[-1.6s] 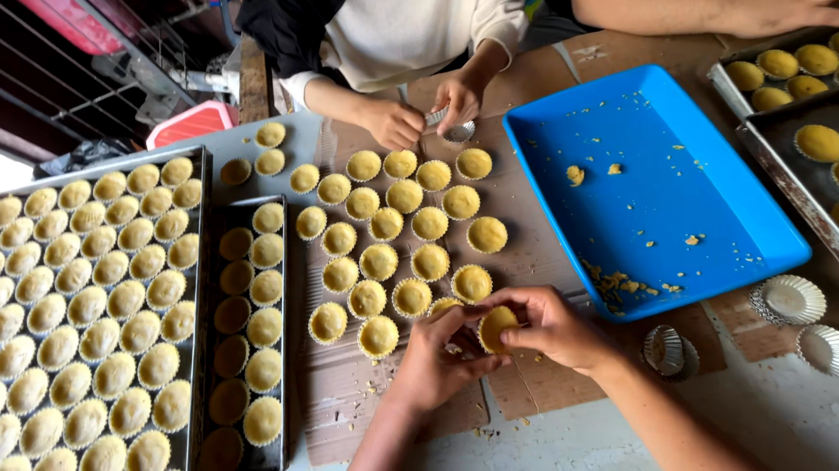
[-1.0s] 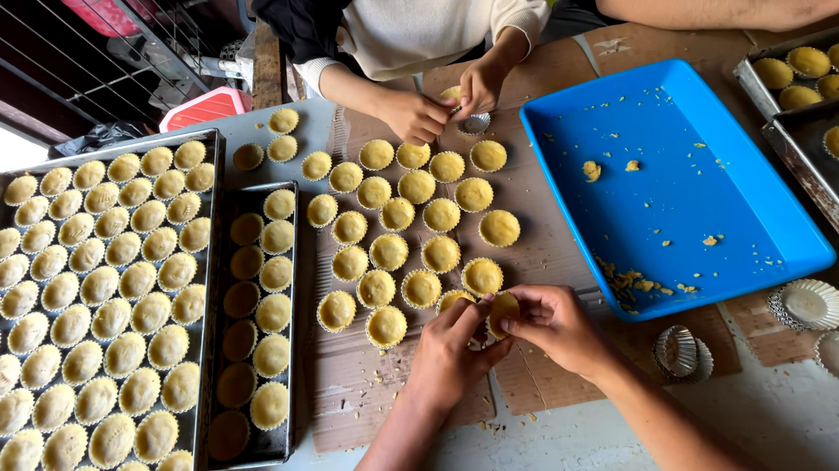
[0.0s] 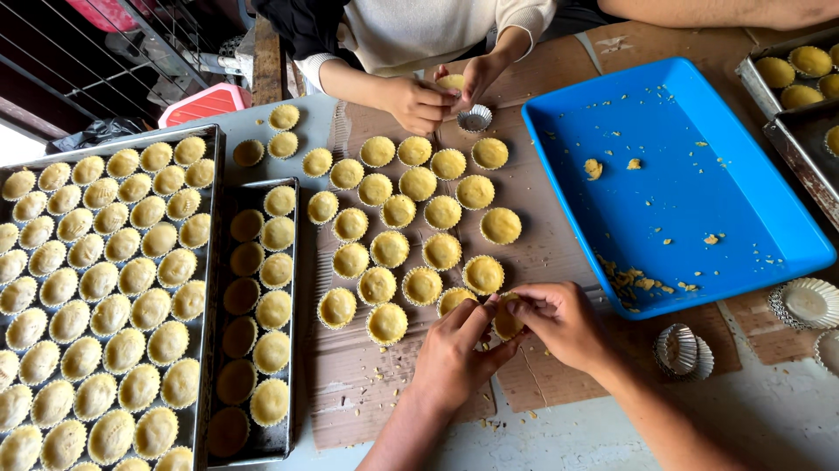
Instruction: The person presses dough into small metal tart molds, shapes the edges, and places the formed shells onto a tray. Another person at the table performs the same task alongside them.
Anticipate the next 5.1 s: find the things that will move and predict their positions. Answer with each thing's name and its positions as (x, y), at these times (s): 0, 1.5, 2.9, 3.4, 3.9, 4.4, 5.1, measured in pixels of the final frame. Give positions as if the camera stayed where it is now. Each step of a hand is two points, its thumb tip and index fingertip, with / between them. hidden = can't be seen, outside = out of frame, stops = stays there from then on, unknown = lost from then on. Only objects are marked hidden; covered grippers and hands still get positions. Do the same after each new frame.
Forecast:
fluted tart mold lined with dough: (506, 318) (499, 329) (481, 319) (486, 325) (484, 323) (488, 330) (479, 321)
left hand: (519, 338)/(500, 302) (501, 363)/(498, 307) (486, 352)/(474, 294) (496, 363)/(478, 303) (495, 361)/(473, 301) (497, 369)/(475, 316) (492, 356)/(466, 308)
right hand: (507, 306)/(493, 303) (523, 350)/(494, 301) (514, 328)/(521, 309) (621, 258)/(613, 254) (601, 252)/(596, 225) (516, 351)/(501, 307) (504, 339)/(502, 317)

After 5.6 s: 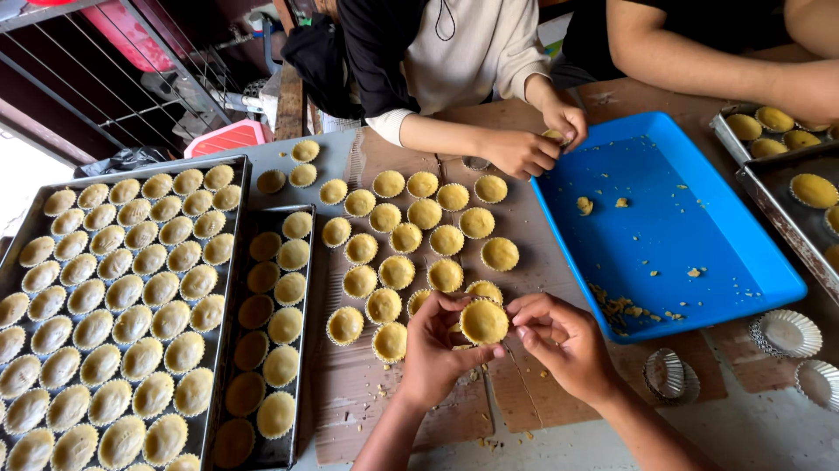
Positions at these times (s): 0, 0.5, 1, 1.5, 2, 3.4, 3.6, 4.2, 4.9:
fluted tart mold lined with dough: (484, 322) (479, 319) (488, 328) (501, 342) (505, 342) (507, 353) (509, 348) (514, 364) (492, 346)
left hand: (501, 354)/(464, 314) (502, 350)/(458, 318) (509, 361)/(467, 325) (515, 372)/(482, 336) (524, 374)/(490, 334) (484, 339)/(510, 346) (488, 330)/(511, 343) (494, 339)/(506, 360) (507, 343)/(500, 333)
right hand: (520, 331)/(517, 327) (631, 283)/(636, 289) (550, 314)/(550, 318) (525, 350)/(508, 317) (563, 302)/(551, 303) (548, 383)/(513, 324) (532, 380)/(507, 318) (532, 357)/(519, 343) (603, 284)/(598, 263)

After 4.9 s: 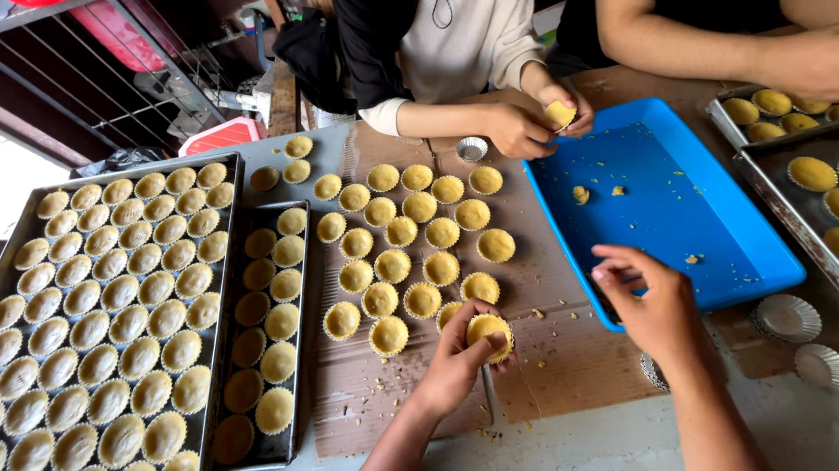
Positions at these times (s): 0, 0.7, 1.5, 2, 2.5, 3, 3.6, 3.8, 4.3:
right hand: (599, 273)/(594, 251) (619, 294)/(620, 276) (533, 327)/(529, 311) (522, 343)/(515, 330) (519, 343)/(514, 329) (518, 352)/(509, 322) (523, 327)/(509, 326) (518, 341)/(501, 310) (510, 352)/(497, 304)

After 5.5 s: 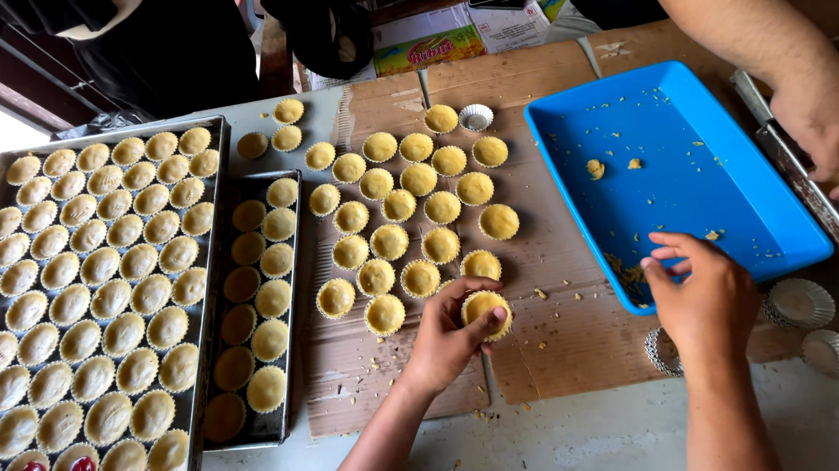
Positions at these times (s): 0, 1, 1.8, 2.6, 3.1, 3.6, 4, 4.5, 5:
fluted tart mold lined with dough: (486, 315) (500, 321) (512, 316) (540, 308) (546, 309) (549, 313) (550, 315) stops
left hand: (504, 308)/(502, 292) (517, 317)/(521, 307) (505, 323)/(509, 309) (527, 318)/(532, 294) (534, 324)/(536, 307) (538, 330)/(536, 290) (535, 330)/(539, 285) (540, 334)/(542, 297) (541, 335)/(542, 297)
right hand: (652, 264)/(650, 243) (535, 304)/(523, 296) (515, 315)/(505, 299) (532, 297)/(513, 285) (537, 298)/(522, 282) (534, 299)/(524, 286) (536, 297)/(524, 286) (537, 302)/(526, 286) (539, 303)/(528, 284)

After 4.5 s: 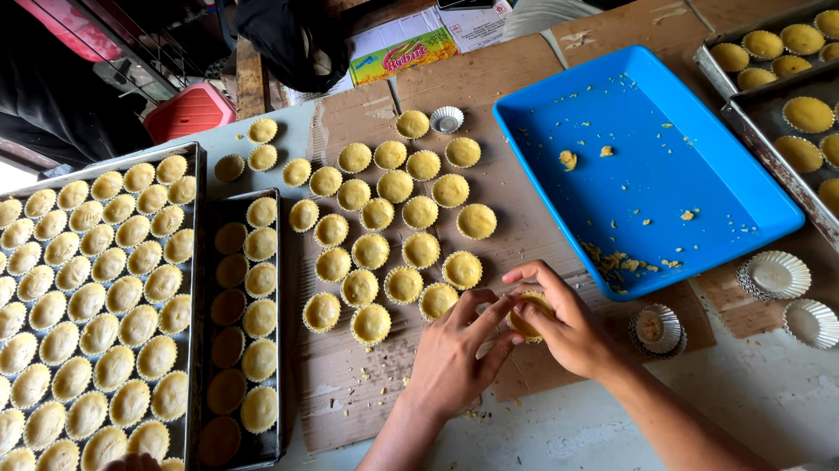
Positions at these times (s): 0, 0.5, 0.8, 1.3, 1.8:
left hand: (519, 334)/(517, 297) (520, 335)/(517, 297) (520, 334)/(515, 295) (521, 336)/(523, 300) (524, 339)/(513, 316)

